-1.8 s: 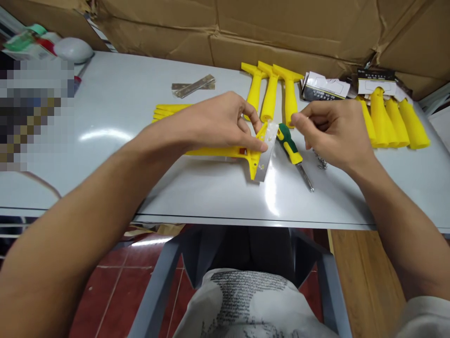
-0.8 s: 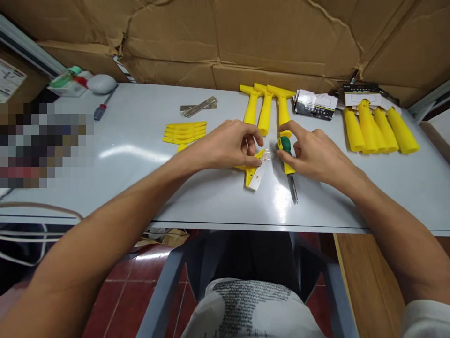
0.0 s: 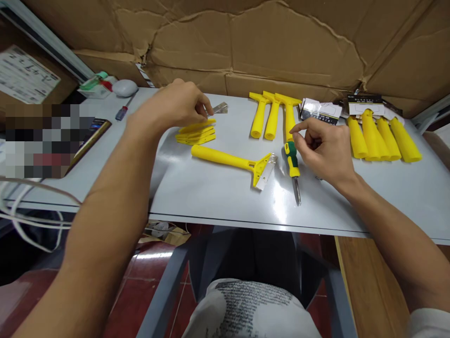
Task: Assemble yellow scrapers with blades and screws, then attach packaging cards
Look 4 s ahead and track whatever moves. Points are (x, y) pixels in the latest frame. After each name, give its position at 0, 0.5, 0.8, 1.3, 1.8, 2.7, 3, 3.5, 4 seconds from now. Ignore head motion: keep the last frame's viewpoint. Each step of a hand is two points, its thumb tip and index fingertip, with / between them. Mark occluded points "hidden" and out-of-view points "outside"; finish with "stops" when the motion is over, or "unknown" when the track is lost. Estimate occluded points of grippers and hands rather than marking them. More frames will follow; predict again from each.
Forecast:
yellow scraper body with long handle: (236, 161) (236, 161) (243, 164) (244, 164) (231, 167) (251, 149) (253, 144) (257, 140) (260, 143)
yellow scraper clamp plate: (197, 125) (272, 142) (282, 153) (267, 163) (258, 165) (268, 144) (274, 132) (280, 128) (282, 135)
metal scraper blade: (266, 173) (266, 173) (266, 176) (265, 176) hidden hidden hidden (293, 135) (290, 144)
left hand: (226, 125)/(223, 117) (283, 136)/(279, 114) (250, 180)/(268, 145) (253, 174)/(271, 147) (254, 176)/(273, 147) (257, 155)/(267, 132) (268, 154)/(278, 120) (285, 154)/(287, 110) (287, 158)/(294, 117)
right hand: (298, 136)/(289, 138) (272, 145)/(281, 143) (276, 159)/(283, 133) (266, 167)/(273, 143) (257, 167)/(271, 144) (267, 151)/(280, 129) (270, 145)/(288, 116) (279, 136)/(289, 131) (280, 137)/(282, 135)

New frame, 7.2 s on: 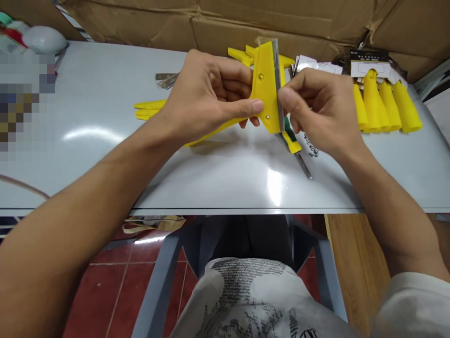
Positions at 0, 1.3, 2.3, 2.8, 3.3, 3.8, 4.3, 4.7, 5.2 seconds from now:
yellow scraper body with long handle: (232, 123) (232, 125) (257, 125) (257, 128) (257, 129) (254, 122) stops
yellow scraper clamp plate: (266, 87) (267, 95) (281, 117) (284, 122) (284, 122) (279, 113) (275, 110) stops
metal scraper blade: (278, 84) (277, 95) (292, 116) (295, 122) (295, 122) (290, 113) (286, 110) (283, 110) (282, 113)
left hand: (290, 110)/(269, 109) (280, 114)/(265, 108) (282, 138)/(273, 103) (284, 142)/(272, 106) (281, 141)/(268, 105) (276, 134)/(263, 100) (285, 121)/(269, 102) (280, 117)/(267, 104) (278, 120)/(267, 107)
right hand: (273, 85)/(292, 106) (304, 136)/(305, 139) (278, 87)/(282, 102) (272, 99)/(279, 111) (267, 109)/(278, 114) (285, 75)/(281, 111) (272, 105)/(288, 113) (303, 142)/(308, 142) (300, 141)/(304, 141)

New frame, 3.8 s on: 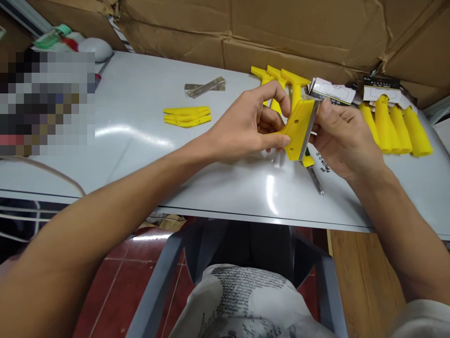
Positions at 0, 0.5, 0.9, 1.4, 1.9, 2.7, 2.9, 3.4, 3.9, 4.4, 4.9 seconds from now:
yellow scraper body with long handle: (274, 135) (272, 131) (271, 132) (269, 133) (268, 142) (271, 140) (270, 140) (270, 140) (269, 139) stops
yellow scraper clamp plate: (299, 130) (293, 126) (292, 125) (291, 127) (289, 131) (287, 136) stops
metal scraper blade: (309, 131) (304, 127) (301, 126) (299, 129) (296, 133) hidden hidden hidden hidden hidden hidden
small metal screw: hidden hidden hidden hidden (312, 148) (287, 128) (286, 128) (286, 128) stops
left hand: (293, 147)/(284, 116) (303, 137)/(288, 118) (298, 132)/(285, 120) (295, 135)/(285, 122) (291, 141)/(284, 127) (293, 142)/(285, 132) (292, 140)/(286, 131) (300, 139)/(284, 131) (296, 139)/(283, 128) stops
right hand: (311, 99)/(300, 128) (294, 122)/(304, 129) (313, 155)/(318, 155) (310, 154)/(315, 155) (318, 149)/(315, 147) (283, 130)/(286, 127) (283, 127)/(289, 125) (287, 125)/(289, 128) (290, 122)/(290, 125) (289, 123)/(288, 123) (292, 121)/(291, 115)

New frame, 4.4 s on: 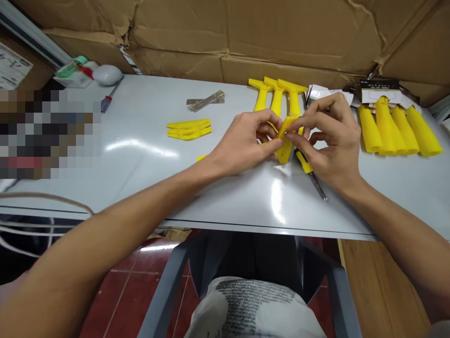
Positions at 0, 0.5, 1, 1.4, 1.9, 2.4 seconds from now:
yellow scraper body with long handle: (264, 147) (265, 149) (267, 148) (263, 147) (257, 137) hidden
yellow scraper clamp plate: (285, 142) (285, 144) (286, 143) (284, 134) (283, 129) hidden
green and yellow screwdriver: (307, 167) (307, 167) (307, 167) (307, 167) (307, 167) (340, 122)
left hand: (292, 146)/(282, 136) (292, 148)/(282, 137) (308, 145)/(281, 139) (303, 128)/(271, 129) (301, 125)/(270, 125) unknown
right hand: (286, 132)/(286, 131) (289, 130)/(289, 123) (279, 138)/(291, 122) (289, 132)/(295, 132) (289, 130)/(298, 134) (336, 106)/(329, 80)

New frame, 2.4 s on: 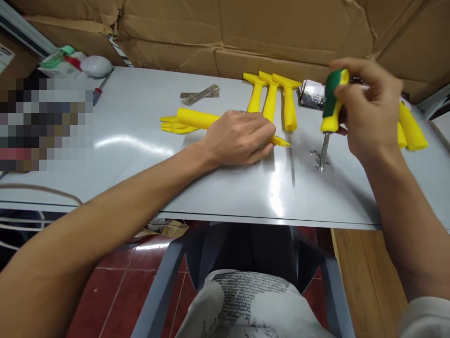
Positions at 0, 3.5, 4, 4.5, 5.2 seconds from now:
green and yellow screwdriver: (331, 115) hidden hidden (319, 104) (309, 95)

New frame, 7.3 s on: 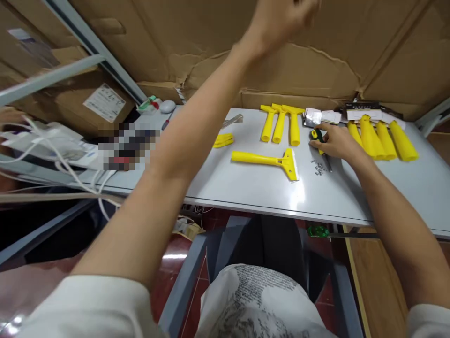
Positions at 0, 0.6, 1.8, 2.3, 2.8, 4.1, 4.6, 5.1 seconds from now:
yellow scraper body with long handle: (267, 161) (270, 154) (267, 152) stops
yellow scraper clamp plate: (290, 164) (289, 158) stops
green and yellow screwdriver: (321, 147) (313, 118) (305, 126) (306, 126) (303, 128) (306, 128) (304, 128) (308, 129)
left hand: (293, 138)/(288, 129) (275, 155)/(274, 153) (275, 157)/(274, 152) (274, 157)/(274, 152) (274, 158)/(276, 153) (274, 157)/(273, 153) stops
right hand: (311, 142)/(314, 130) (311, 117)/(325, 88) (303, 144)/(318, 99) (306, 140)/(321, 97) (301, 144)/(312, 101) (308, 142)/(319, 100) (295, 150)/(315, 106) (294, 146)/(327, 107)

